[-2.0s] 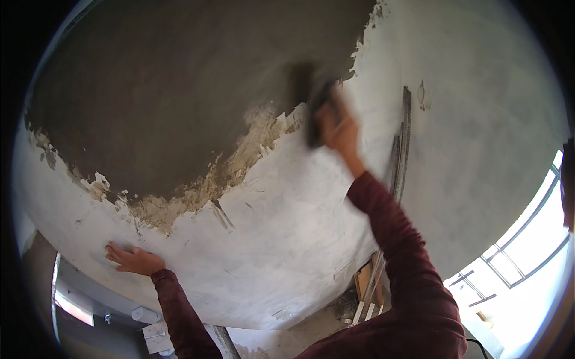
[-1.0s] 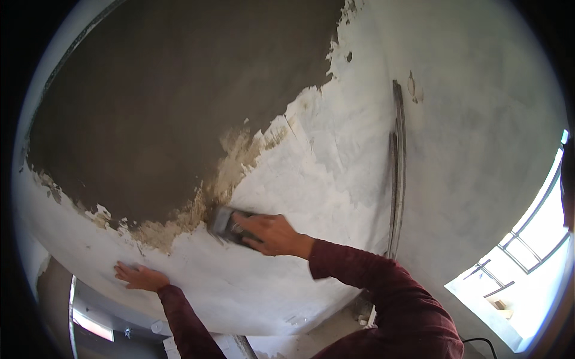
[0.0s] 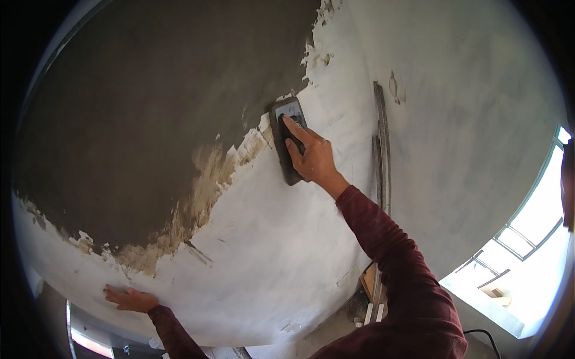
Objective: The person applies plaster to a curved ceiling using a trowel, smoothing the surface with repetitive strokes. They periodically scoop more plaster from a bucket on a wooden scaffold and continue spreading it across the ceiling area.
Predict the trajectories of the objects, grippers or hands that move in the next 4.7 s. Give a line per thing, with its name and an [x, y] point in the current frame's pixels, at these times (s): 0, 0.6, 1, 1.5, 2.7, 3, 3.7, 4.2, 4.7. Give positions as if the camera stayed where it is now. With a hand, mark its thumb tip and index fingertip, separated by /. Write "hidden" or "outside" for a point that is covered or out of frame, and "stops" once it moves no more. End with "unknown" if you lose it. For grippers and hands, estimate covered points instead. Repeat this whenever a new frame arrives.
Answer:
black rectangular plastering trowel: [290, 140] [238, 211] [207, 156] [218, 161] [206, 215] [169, 236] [109, 235] [74, 186] [49, 184]
left hand: [124, 288]/[105, 286] [125, 277]/[104, 275] [87, 276]/[69, 272] [90, 279]/[71, 268] [87, 281]/[70, 271] [90, 295]/[72, 275] [90, 293]/[71, 276] [94, 284]/[74, 266] [98, 278]/[78, 261]
right hand: [290, 142]/[286, 117] [251, 194]/[232, 177] [203, 161]/[210, 123] [214, 158]/[227, 128] [215, 208]/[210, 186] [174, 240]/[161, 216] [108, 232]/[88, 223] [54, 184]/[49, 169] [33, 185]/[24, 173]

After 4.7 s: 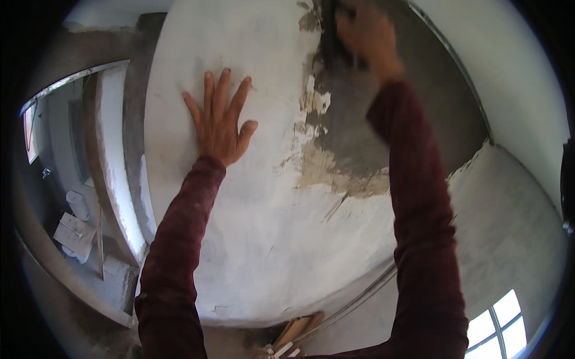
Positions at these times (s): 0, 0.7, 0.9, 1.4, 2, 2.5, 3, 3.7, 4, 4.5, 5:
black rectangular plastering trowel: [341, 34] [317, 304] [326, 334] [327, 259] [367, 89] [365, 66] [344, 114] [328, 181] [321, 204] [339, 140] [330, 187]
left hand: [261, 123]/[248, 80] [315, 102]/[310, 61] [327, 163]/[324, 119] [309, 66]/[315, 34] [316, 71]/[295, 24] [314, 68]/[291, 19] unknown
right hand: [340, 8]/outside [315, 304]/[321, 290] [324, 330]/[329, 324] [321, 266]/[329, 246] [363, 67]/[365, 44] [359, 29]/[359, 11] [342, 106]/[336, 86] [352, 26]/[352, 6] [319, 211]/[315, 195] [332, 151]/[338, 126] [328, 195]/[328, 170]

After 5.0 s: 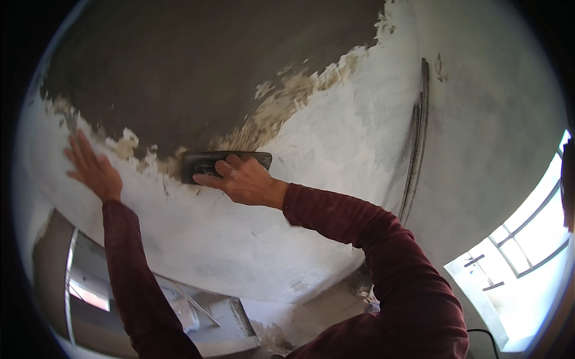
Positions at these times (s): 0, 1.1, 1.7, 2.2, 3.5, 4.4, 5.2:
black rectangular plastering trowel: [225, 167] [377, 62] [397, 10] [351, 80] [79, 105] [359, 353] outside
left hand: [99, 155]/[79, 130] [94, 162]/[71, 146] [181, 174]/[143, 157] [224, 248]/[203, 225] [335, 352]/[335, 349] [404, 349]/[409, 345] [398, 356]/[396, 357]
right hand: [232, 173]/[206, 158] [385, 52]/[391, 42] [401, 2]/outside [351, 70]/[358, 54] [74, 84]/[64, 76] outside [387, 322]/[385, 322]

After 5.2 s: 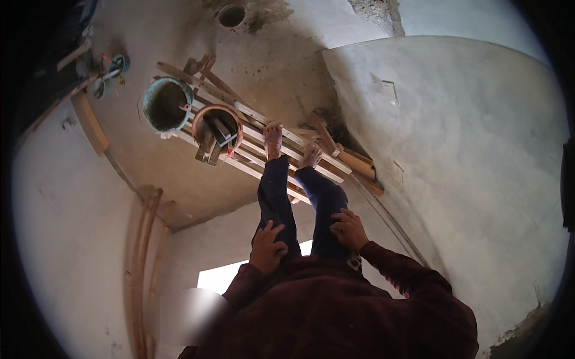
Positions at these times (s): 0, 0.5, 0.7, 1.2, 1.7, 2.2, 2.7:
left hand: [284, 256]/[283, 253] [291, 247]/[289, 227] [299, 248]/[297, 229] [298, 251]/[287, 240] [314, 256]/[311, 250] [302, 259]/[307, 249] [328, 282]/[324, 269]
right hand: [334, 234]/[332, 229] [327, 236]/[327, 227] [338, 229]/[333, 211] [358, 214]/[345, 203] [316, 165]/[307, 156] [298, 241]/[294, 225] [295, 263]/[303, 255]

